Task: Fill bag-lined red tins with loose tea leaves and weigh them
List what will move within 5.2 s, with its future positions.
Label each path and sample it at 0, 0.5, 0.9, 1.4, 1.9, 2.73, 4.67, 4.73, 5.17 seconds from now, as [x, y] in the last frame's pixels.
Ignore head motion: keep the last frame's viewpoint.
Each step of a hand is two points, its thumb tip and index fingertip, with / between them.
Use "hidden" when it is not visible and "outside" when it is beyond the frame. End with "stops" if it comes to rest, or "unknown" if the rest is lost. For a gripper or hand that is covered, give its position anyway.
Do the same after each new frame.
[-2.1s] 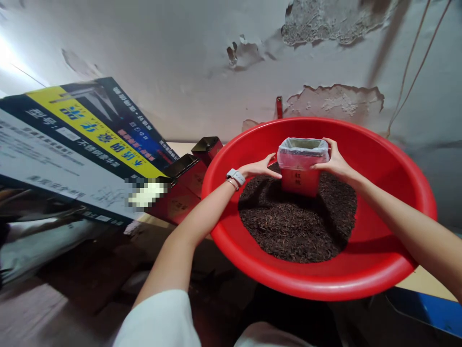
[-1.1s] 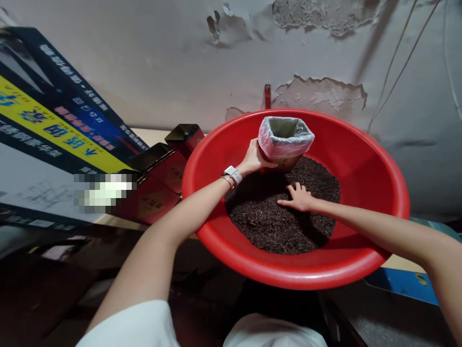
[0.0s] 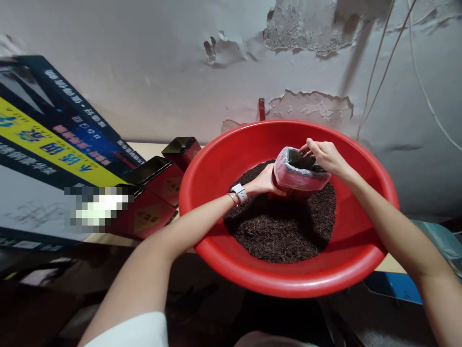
red tea tin lined with a plastic bag: [300, 174] [298, 171] [297, 169] [294, 162] [272, 147] [275, 143] [267, 149] [267, 148] [273, 151]
right hand: [302, 142]/[299, 156] [299, 154]/[303, 155] [301, 156]/[304, 153] [321, 143]/[327, 140] [269, 209]/[267, 199] [250, 230]/[250, 224] unknown

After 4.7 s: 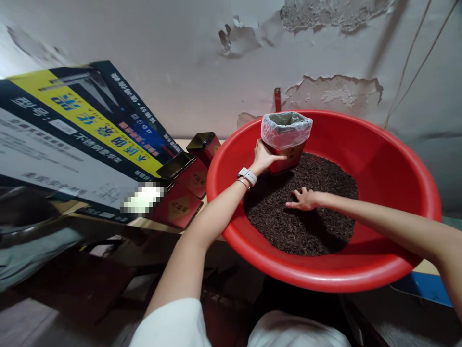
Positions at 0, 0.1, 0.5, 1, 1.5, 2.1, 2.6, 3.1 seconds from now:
red tea tin lined with a plastic bag: [285, 141] [286, 141] [292, 143] [291, 144] [311, 159] [288, 143] [279, 134] [281, 135]
left hand: [286, 158]/[268, 141] [287, 158]/[268, 141] [291, 163]/[274, 142] [289, 163]/[273, 143] [306, 181]/[302, 157] [288, 160]/[271, 143] [281, 153]/[267, 138] [283, 153]/[264, 136]

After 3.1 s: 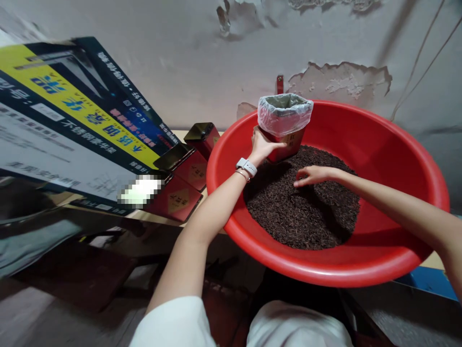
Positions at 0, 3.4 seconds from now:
red tea tin lined with a plastic bag: [284, 126] [308, 158]
left hand: [285, 145]/[266, 128] [294, 180]/[293, 148]
right hand: [293, 188]/[296, 183] [290, 220]/[281, 200]

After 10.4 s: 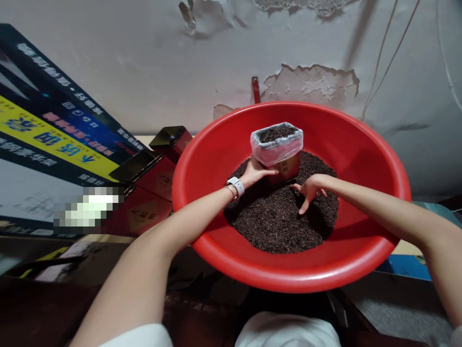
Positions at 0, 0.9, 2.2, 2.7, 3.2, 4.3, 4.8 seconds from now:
red tea tin lined with a plastic bag: [278, 152] [269, 140] hidden [287, 160] [287, 160] [282, 160] [286, 160]
left hand: [279, 170]/[266, 151] [276, 157]/[257, 142] unknown
right hand: [298, 219]/[290, 185] [271, 208]/[274, 193] [282, 141]/[281, 140] [315, 104]/[307, 117] [313, 155]/[312, 156] [279, 158]/[274, 144] [296, 124]/[285, 128]

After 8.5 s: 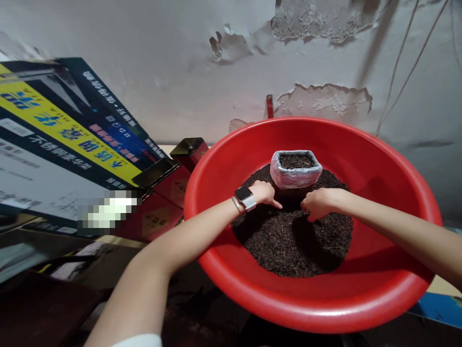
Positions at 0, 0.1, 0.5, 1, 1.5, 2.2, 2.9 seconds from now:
right hand: [311, 218]/[311, 214] [299, 217]/[299, 214] [272, 209]/[266, 209] [279, 210]/[276, 210] [285, 195]/[274, 198] [291, 189]/[281, 190] [315, 157]/[309, 170]

